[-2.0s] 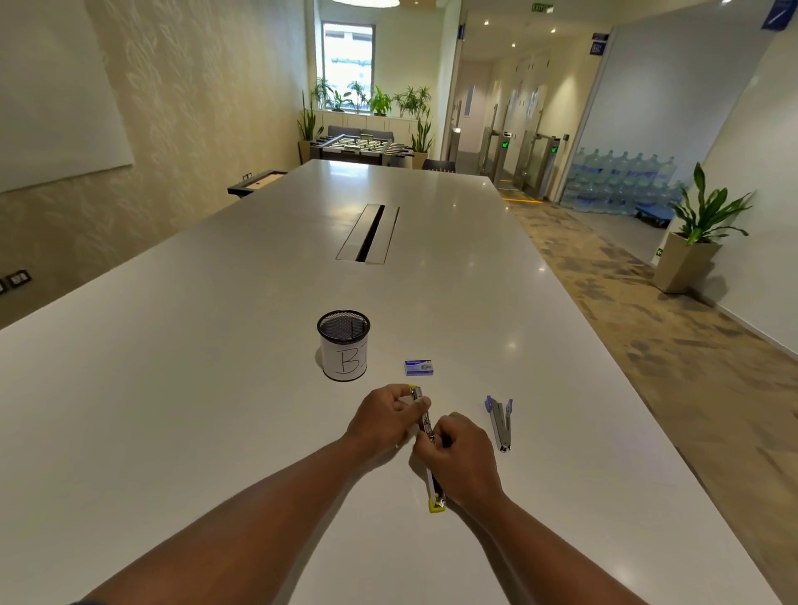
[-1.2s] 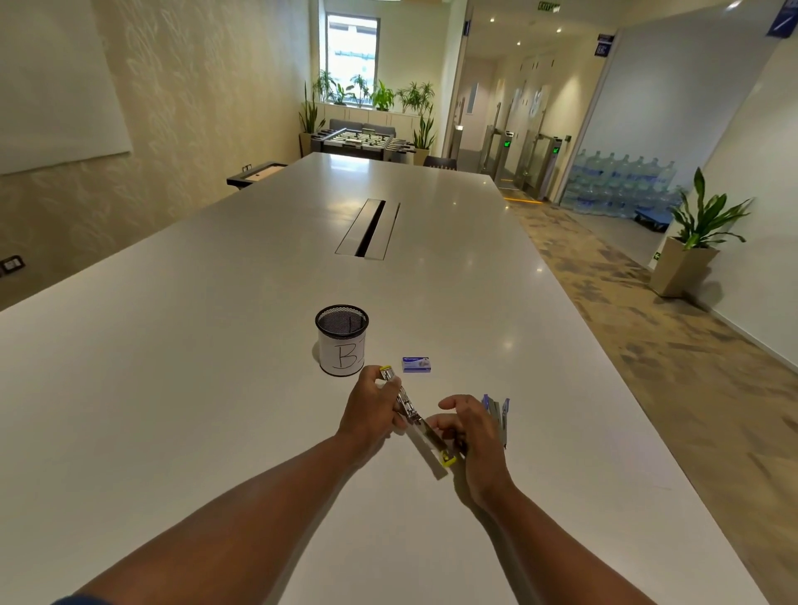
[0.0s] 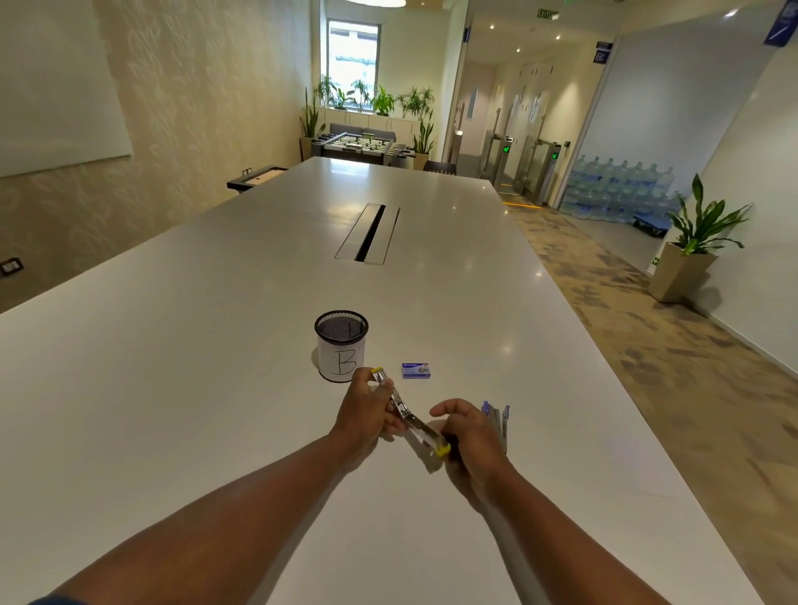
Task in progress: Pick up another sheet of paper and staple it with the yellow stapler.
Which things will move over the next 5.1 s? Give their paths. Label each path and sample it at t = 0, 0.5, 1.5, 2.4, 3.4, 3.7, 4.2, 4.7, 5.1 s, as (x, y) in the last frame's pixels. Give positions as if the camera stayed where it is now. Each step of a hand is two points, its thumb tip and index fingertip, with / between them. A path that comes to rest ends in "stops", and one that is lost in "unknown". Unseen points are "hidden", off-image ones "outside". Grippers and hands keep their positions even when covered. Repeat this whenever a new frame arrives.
yellow stapler: (410, 417) (416, 406) (418, 428) (413, 430) (413, 426) (423, 429) (524, 453) (645, 476) (654, 469)
left hand: (389, 382)/(388, 382) (408, 384)/(419, 393) (414, 393)/(411, 412) (409, 389)/(408, 414) (406, 381)/(407, 410) (403, 387)/(408, 408) (487, 442)/(486, 466) (583, 468)/(591, 466) (630, 471)/(600, 425)
right hand: (442, 431)/(432, 417) (419, 413)/(409, 406) (404, 428)/(417, 432) (403, 430)/(417, 441) (399, 429)/(417, 441) (410, 430)/(427, 438) (514, 459)/(525, 463) (636, 488)/(648, 478) (653, 483)/(663, 483)

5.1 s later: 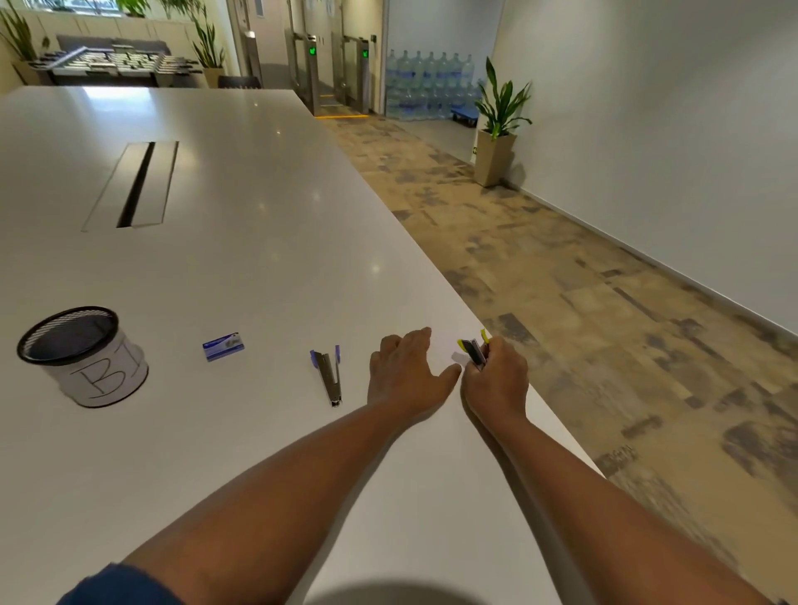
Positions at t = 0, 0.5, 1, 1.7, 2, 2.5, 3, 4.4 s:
yellow stapler: (475, 352) (471, 352) (473, 350) (476, 338) (387, 334) (300, 353) (256, 348) (281, 330)
small pale pink sheet of paper: (449, 353) (451, 351) (460, 355) (438, 350) (321, 370) (174, 426) (144, 443) (163, 417)
left hand: (455, 364)/(427, 329) (457, 362)/(442, 325) (443, 352)/(444, 339) (408, 356)/(401, 329) (297, 351)/(309, 327) (194, 372)/(197, 385) (184, 368)/(183, 390) (194, 352)/(190, 357)
right hand: (477, 364)/(482, 362) (469, 359)/(475, 358) (471, 358)/(474, 357) (456, 341)/(462, 345) (355, 345)/(356, 334) (270, 369)/(274, 373) (231, 369)/(228, 361) (223, 346)/(246, 360)

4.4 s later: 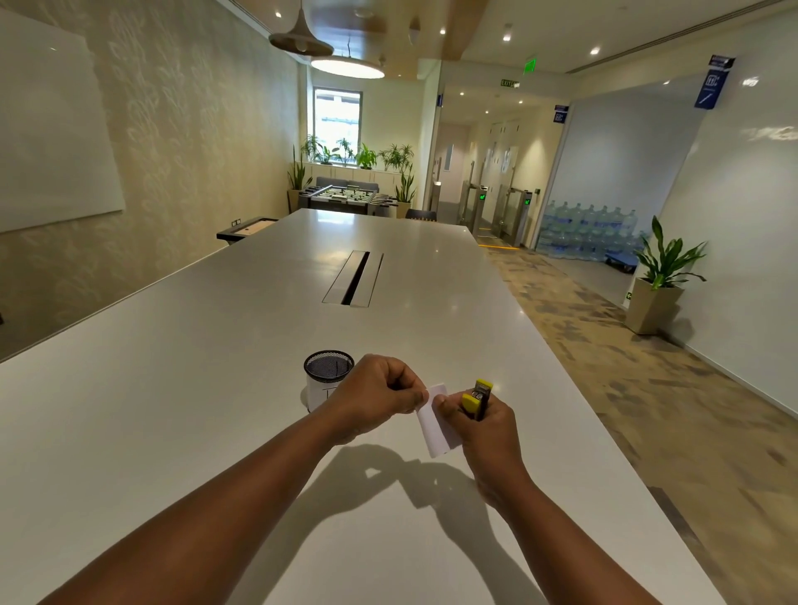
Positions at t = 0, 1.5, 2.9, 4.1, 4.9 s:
yellow stapler: (476, 400) (478, 395) (474, 397) (451, 423) (430, 434)
small pale pink sheet of paper: (438, 420) (427, 415) (420, 411) (412, 386) (422, 396)
left hand: (420, 397)/(419, 399) (423, 390)/(420, 390) (408, 401)/(403, 425) (392, 380)/(392, 380) (399, 394)/(399, 387)
right hand: (438, 399)/(446, 414) (439, 398)/(444, 405) (442, 397)/(445, 408) (430, 396)/(434, 416) (420, 404)/(413, 397)

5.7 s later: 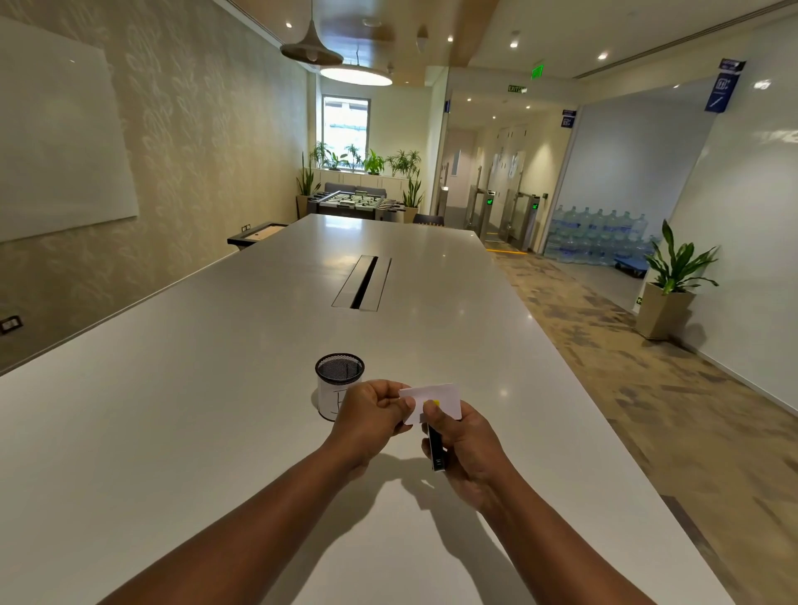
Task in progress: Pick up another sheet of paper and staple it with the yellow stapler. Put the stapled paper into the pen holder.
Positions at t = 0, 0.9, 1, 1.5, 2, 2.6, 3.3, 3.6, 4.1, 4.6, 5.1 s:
yellow stapler: (436, 437) (437, 447) (434, 451) (428, 453) stops
small pale pink sheet of paper: (431, 403) (400, 385) (399, 388) (396, 395) (405, 392) (415, 387) (421, 392) (423, 394) (426, 399) stops
left hand: (409, 400)/(412, 396) (380, 388)/(380, 382) (379, 390)/(381, 385) (377, 398)/(380, 394) (386, 391)/(389, 386) (390, 369)/(404, 372) (423, 396)/(417, 375) (426, 396)/(420, 379) (435, 407)/(429, 385) (426, 382)/(423, 384) (430, 405)/(423, 389)
right hand: (422, 405)/(418, 400) (425, 428)/(437, 435) (423, 429)/(443, 442) (423, 433)/(442, 437) (413, 428)/(449, 391) (436, 391)/(428, 381) (448, 394)/(443, 388) (452, 394)/(441, 389) stops

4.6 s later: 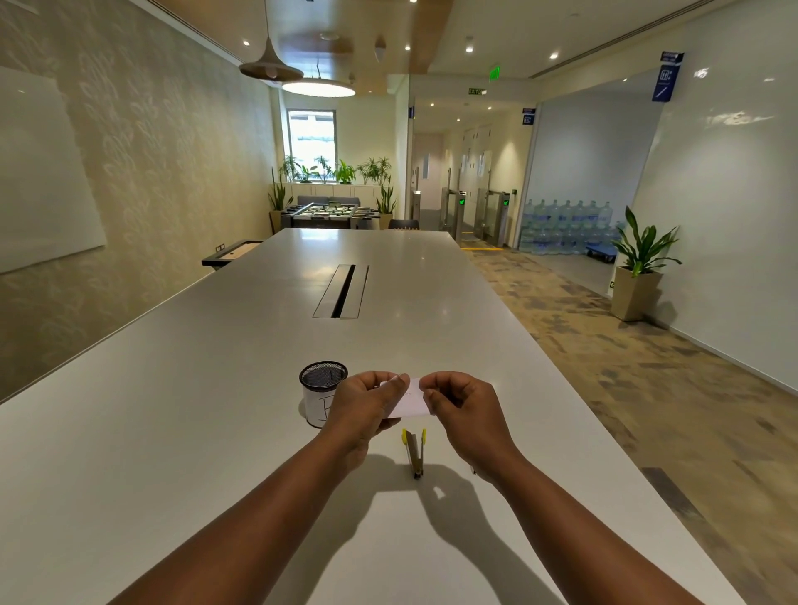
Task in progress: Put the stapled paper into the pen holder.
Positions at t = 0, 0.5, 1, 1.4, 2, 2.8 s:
small pale pink sheet of paper: (409, 398) (404, 398) (404, 399) (400, 399) (379, 400) (328, 371)
left hand: (404, 378)/(402, 381) (410, 400)/(403, 386) (409, 406)/(401, 389) (396, 382)/(392, 384) (361, 423)/(352, 414) (296, 454)/(305, 455)
right hand: (430, 392)/(419, 385) (430, 394)/(419, 387) (429, 393)/(418, 387) (422, 395)/(413, 384) (405, 406)/(401, 404) (351, 368)/(344, 375)

